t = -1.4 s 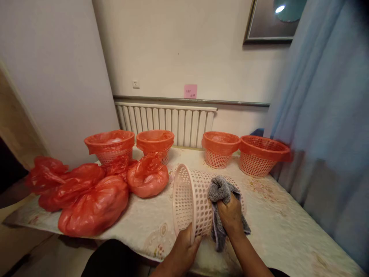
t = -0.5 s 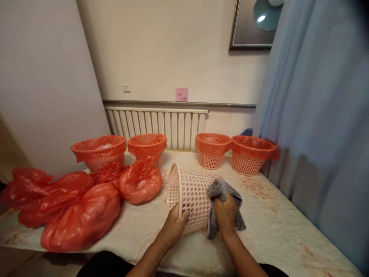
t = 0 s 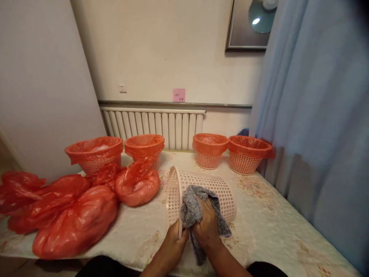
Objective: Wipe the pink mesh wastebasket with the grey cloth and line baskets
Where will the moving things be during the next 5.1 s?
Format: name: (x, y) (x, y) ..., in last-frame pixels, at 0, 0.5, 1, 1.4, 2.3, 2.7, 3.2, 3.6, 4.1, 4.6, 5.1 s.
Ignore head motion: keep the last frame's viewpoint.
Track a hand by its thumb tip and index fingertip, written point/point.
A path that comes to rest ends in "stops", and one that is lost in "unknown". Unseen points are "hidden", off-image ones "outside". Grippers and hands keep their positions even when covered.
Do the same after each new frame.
pink mesh wastebasket: (199, 200) (196, 205) (196, 206) (197, 205) (199, 197) (196, 203) (203, 198) (197, 207) (198, 199) (194, 210) (192, 208)
grey cloth: (201, 214) (218, 206) (218, 208) (218, 208) (197, 215) (229, 197) (201, 215) (227, 200) (211, 208) (222, 204) (220, 203)
left hand: (192, 225)/(196, 216) (196, 230)/(198, 219) (196, 222)/(196, 214) (195, 222)/(196, 215) (193, 219)/(197, 220) (191, 226)/(193, 218) (195, 224)/(202, 222) (196, 244)/(201, 236) (194, 216)/(196, 206) (203, 250)/(208, 237) (206, 233)/(202, 212)
right hand: (194, 210)/(191, 194) (213, 197)/(209, 192) (212, 198)/(209, 191) (212, 199)/(209, 190) (190, 216)/(185, 198) (230, 187)/(228, 188) (193, 219)/(187, 200) (223, 189)/(220, 185) (207, 210)/(201, 193) (218, 195)/(214, 188) (219, 195)/(215, 188)

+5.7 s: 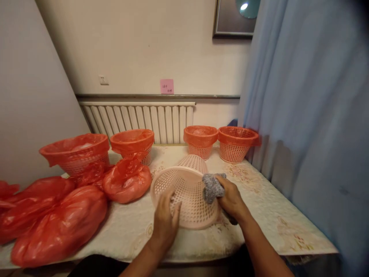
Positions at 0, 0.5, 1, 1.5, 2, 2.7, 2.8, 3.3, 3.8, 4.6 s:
pink mesh wastebasket: (187, 192) (191, 194) (199, 199) (195, 200) (193, 203) (183, 207) (181, 208) (176, 213) (176, 213) (173, 211)
grey cloth: (214, 190) (223, 180) (198, 191) (213, 184) (222, 192) (216, 212) (215, 203) (187, 199) (208, 208) (206, 216)
left hand: (177, 201)/(176, 189) (177, 189)/(180, 191) (187, 197)/(193, 191) (183, 197)/(190, 193) (174, 204)/(180, 199) (148, 228)/(144, 215) (148, 224)/(141, 211) (152, 212)/(160, 195) (147, 220)/(155, 200) (142, 229)/(141, 216)
right hand: (215, 190)/(207, 178) (221, 186)/(216, 172) (199, 196)/(190, 184) (213, 180)/(210, 171) (225, 189)/(229, 178) (220, 203)/(220, 197) (217, 195)/(217, 187) (190, 195)/(184, 186) (210, 205)/(212, 191) (210, 209)/(212, 199)

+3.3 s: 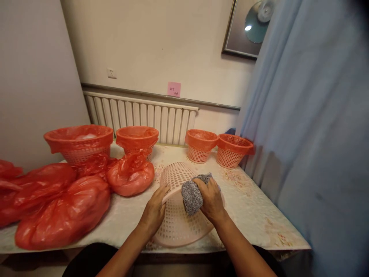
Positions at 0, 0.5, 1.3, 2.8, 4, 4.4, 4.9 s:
pink mesh wastebasket: (184, 205) (183, 206) (178, 205) (186, 205) (185, 193) (184, 193) (188, 193)
grey cloth: (196, 193) (212, 204) (209, 211) (206, 235) (201, 192) (190, 182) (176, 209)
left hand: (161, 203)/(170, 188) (156, 210)/(164, 193) (149, 219)/(147, 208) (159, 217)/(159, 210) (162, 210)/(163, 206) (159, 207)/(162, 208) (160, 207)/(163, 207)
right hand: (198, 190)/(194, 181) (214, 200)/(216, 189) (213, 204)/(214, 196) (210, 226)/(210, 228) (205, 182)/(210, 178) (194, 172)/(198, 167) (177, 210)/(173, 208)

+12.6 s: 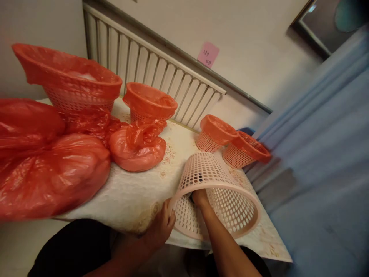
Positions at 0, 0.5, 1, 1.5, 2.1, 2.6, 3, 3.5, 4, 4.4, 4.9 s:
pink mesh wastebasket: (212, 196) (205, 198) (207, 201) (228, 216) (231, 214) (222, 211) (218, 210) (214, 214) (209, 210) (206, 209) (219, 214)
grey cloth: (193, 197) (187, 220) (210, 266) (290, 258) (249, 209) (253, 213) (253, 225) (238, 197) (238, 203) (216, 225) (244, 191)
left hand: (171, 211)/(173, 200) (168, 212)/(166, 203) (170, 208)/(168, 202) (204, 200)/(204, 200) (207, 200)/(211, 203) (198, 205)/(201, 208) (190, 208)/(190, 211) (204, 197)/(203, 198) (195, 198)/(198, 201) (184, 201)/(187, 199) (201, 190)/(200, 187)
right hand: (190, 180)/(190, 176) (188, 236)/(179, 221) (214, 257)/(207, 244) (318, 266)/(304, 241) (241, 208)/(232, 194) (260, 215)/(255, 204) (251, 224)/(257, 217) (245, 197)/(240, 190) (242, 202)/(242, 194) (226, 222)/(226, 213) (248, 191)/(246, 185)

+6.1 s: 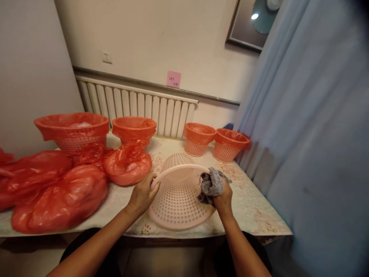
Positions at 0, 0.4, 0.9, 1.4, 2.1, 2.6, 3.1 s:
grey cloth: (212, 185) (203, 181) (212, 190) (204, 211) (211, 192) stops
left hand: (158, 183)/(158, 180) (167, 185)/(172, 181) (163, 188)/(168, 183) (151, 191)/(154, 187) (157, 192)/(163, 184) (144, 192)/(146, 188) (155, 191)/(158, 188)
right hand: (215, 184)/(214, 176) (206, 180)/(203, 177) (211, 191)/(213, 183) (208, 207)/(212, 199) (211, 193)/(212, 187) unknown

